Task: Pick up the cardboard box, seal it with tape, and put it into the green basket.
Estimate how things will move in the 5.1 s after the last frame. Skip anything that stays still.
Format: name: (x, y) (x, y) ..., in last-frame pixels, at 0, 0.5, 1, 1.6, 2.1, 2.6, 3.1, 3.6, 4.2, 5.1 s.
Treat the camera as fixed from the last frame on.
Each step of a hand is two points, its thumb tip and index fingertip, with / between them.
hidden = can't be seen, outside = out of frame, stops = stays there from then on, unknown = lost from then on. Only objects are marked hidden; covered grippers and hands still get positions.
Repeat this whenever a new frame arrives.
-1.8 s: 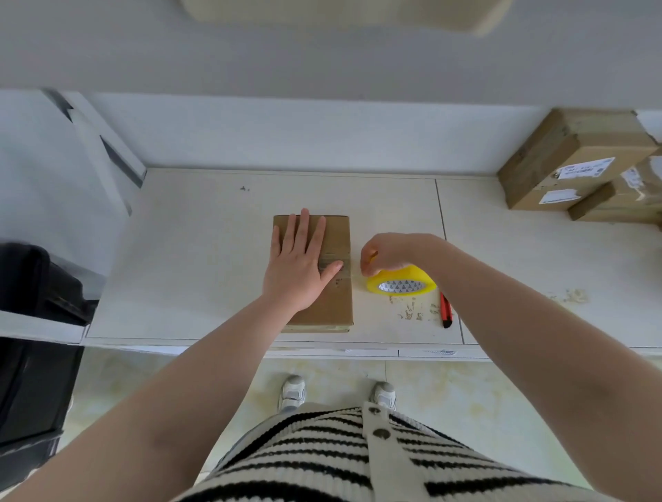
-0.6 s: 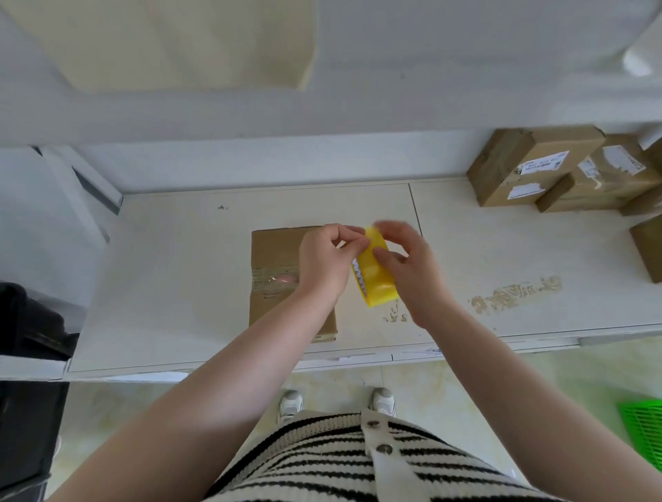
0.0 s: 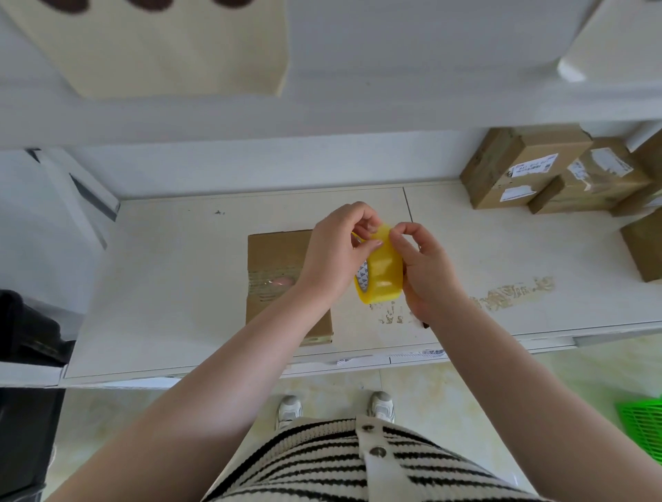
yellow roll of packing tape: (379, 266) (382, 258) (374, 254) (369, 247) (389, 268) (384, 274) stops
left hand: (376, 243)/(375, 230) (374, 233)/(382, 211) (375, 221)/(371, 225) (353, 214)/(332, 226) (276, 250)/(259, 239) (292, 281)/(259, 274) (298, 287)/(256, 269) (285, 276)/(260, 279) (306, 262)/(281, 226) (304, 265)/(281, 233)
right hand: (389, 235)/(390, 237) (389, 225)/(390, 228) (380, 225)/(383, 229) (389, 233)/(380, 238) (403, 269)/(409, 273) (359, 263)/(367, 241) (317, 274)/(313, 280) (319, 274)/(312, 288) (319, 274)/(316, 291) (319, 275)/(311, 290)

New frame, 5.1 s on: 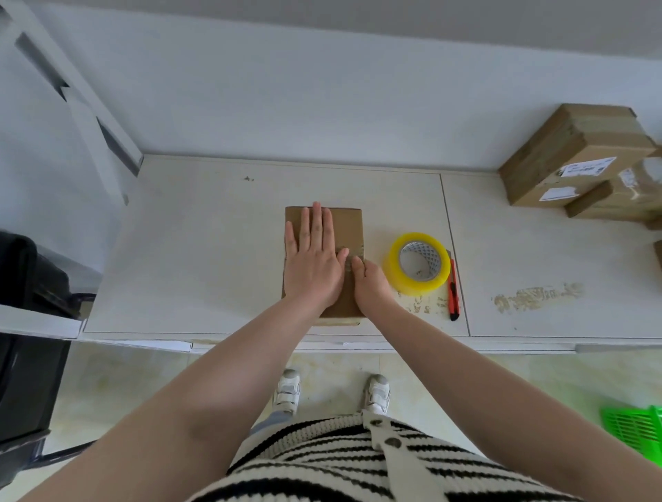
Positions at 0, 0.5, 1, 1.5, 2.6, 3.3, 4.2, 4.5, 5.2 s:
small cardboard box with torn white labels: (325, 264) (315, 252) (312, 261) (504, 254) outside outside outside outside outside
left hand: (342, 244)/(321, 208) (306, 204)/(272, 212) (318, 240)/(303, 238) (441, 224)/(460, 241) outside outside outside outside outside
right hand: (356, 255)/(345, 270) (332, 231)/(345, 207) (323, 237)/(329, 247) (540, 250)/(527, 248) outside outside outside outside outside

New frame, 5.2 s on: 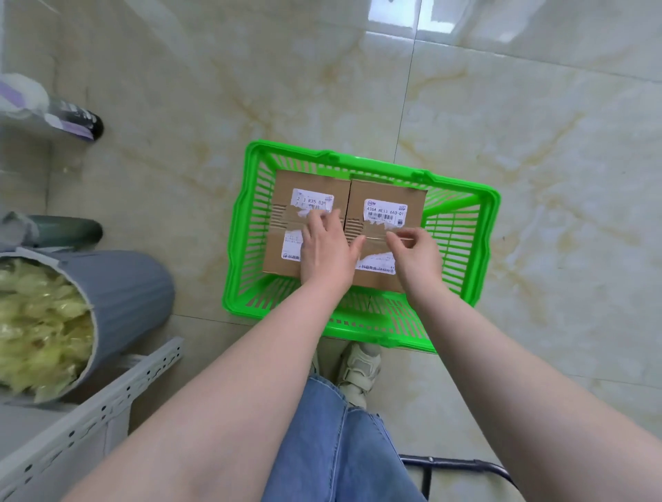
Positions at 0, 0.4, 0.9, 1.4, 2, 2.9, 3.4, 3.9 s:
left hand: (360, 231)/(333, 207) (117, 420)/(121, 433) unknown
right hand: (386, 233)/(395, 234) (188, 423)/(189, 427) unknown

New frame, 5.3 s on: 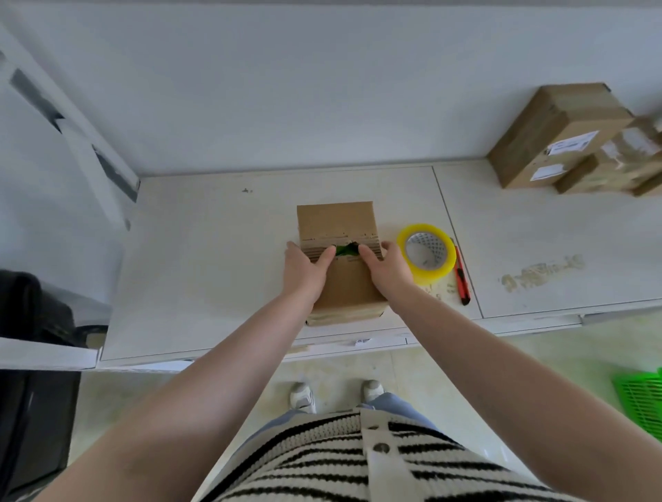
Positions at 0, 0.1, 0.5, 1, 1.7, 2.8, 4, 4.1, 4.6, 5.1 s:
yellow roll of packing tape: (425, 253) (425, 253) (426, 237) (367, 220) (404, 231) (404, 236) (423, 235) (425, 245) (417, 264) (415, 263)
left hand: (330, 241)/(287, 239) (328, 241)/(280, 233) (353, 226)/(318, 201) (334, 202)/(326, 186) (278, 206)/(277, 207) (296, 248)/(289, 252) (306, 247)/(303, 269) (307, 247)/(304, 269) (306, 250)/(306, 265) (315, 252)/(300, 287)
right hand: (362, 242)/(383, 242) (381, 238)/(394, 234) (418, 245)/(420, 241) (387, 234)/(382, 230) (375, 193)/(413, 212) (360, 210)/(392, 224) (377, 216)/(422, 222) (379, 226)/(422, 232) (377, 251)/(413, 250) (376, 248)/(410, 253)

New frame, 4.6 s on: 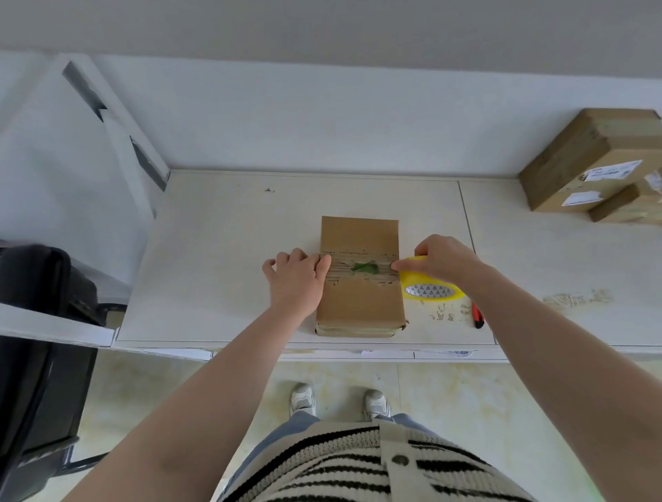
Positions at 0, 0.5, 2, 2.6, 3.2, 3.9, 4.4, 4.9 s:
yellow roll of packing tape: (431, 282) (429, 280) (431, 280) (436, 273) (383, 253) (392, 283) (395, 286) (384, 283)
cardboard box with yellowed label and a hole: (360, 275) (360, 275) (360, 275) (347, 269) (313, 270) (320, 275) (326, 276) (310, 277)
left hand: (320, 256)/(319, 270) (328, 259)/(310, 292) (384, 254)/(369, 216) (386, 260)/(352, 204) (320, 248)/(283, 209) (308, 254)/(295, 222) (350, 247)/(334, 205) (345, 251)/(326, 203)
right hand: (391, 265)/(428, 268) (390, 261)/(425, 270) (395, 259)/(430, 268) (396, 249)/(437, 260) (337, 225)/(383, 231) (344, 257)/(383, 266) (351, 257)/(389, 271) (365, 246)/(379, 268)

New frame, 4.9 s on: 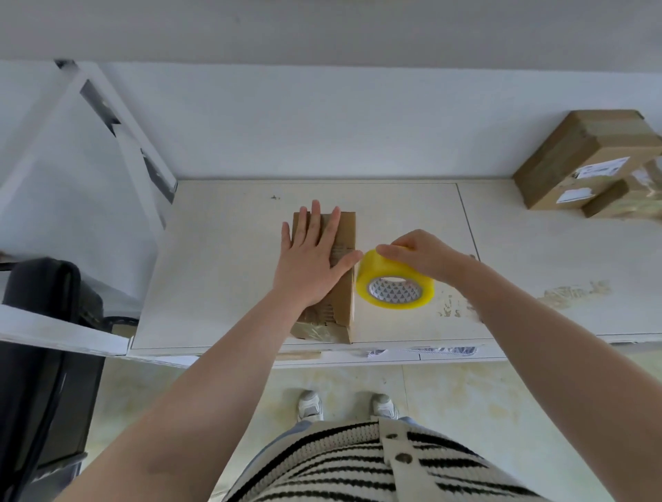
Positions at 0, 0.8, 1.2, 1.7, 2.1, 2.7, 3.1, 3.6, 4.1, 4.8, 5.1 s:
yellow roll of packing tape: (394, 281) (406, 280) (417, 267) (363, 253) (379, 258) (412, 277) (407, 283) (407, 282) (401, 285) (407, 284) (418, 242)
cardboard box with yellowed label and a hole: (324, 276) (316, 275) (341, 269) (328, 274) (326, 273) (331, 275) (332, 274) (334, 273) (325, 272) (315, 273) (350, 261)
left hand: (358, 250)/(336, 206) (350, 256)/(311, 203) (356, 247)/(318, 202) (297, 263)/(287, 241) (294, 257)/(296, 245) (297, 257)/(300, 244) (300, 258)/(279, 235) (350, 251)/(336, 215) (373, 256)/(339, 216) (362, 263)/(317, 210) (349, 237)/(303, 215)
right hand: (375, 246)/(388, 266) (360, 248)/(404, 261) (365, 236)/(415, 244) (322, 231)/(365, 237) (323, 238)/(370, 241) (366, 257)/(404, 264) (364, 261)/(394, 270) (363, 263)/(396, 270) (391, 258)/(416, 277) (387, 261)/(414, 276) (392, 215)/(414, 230)

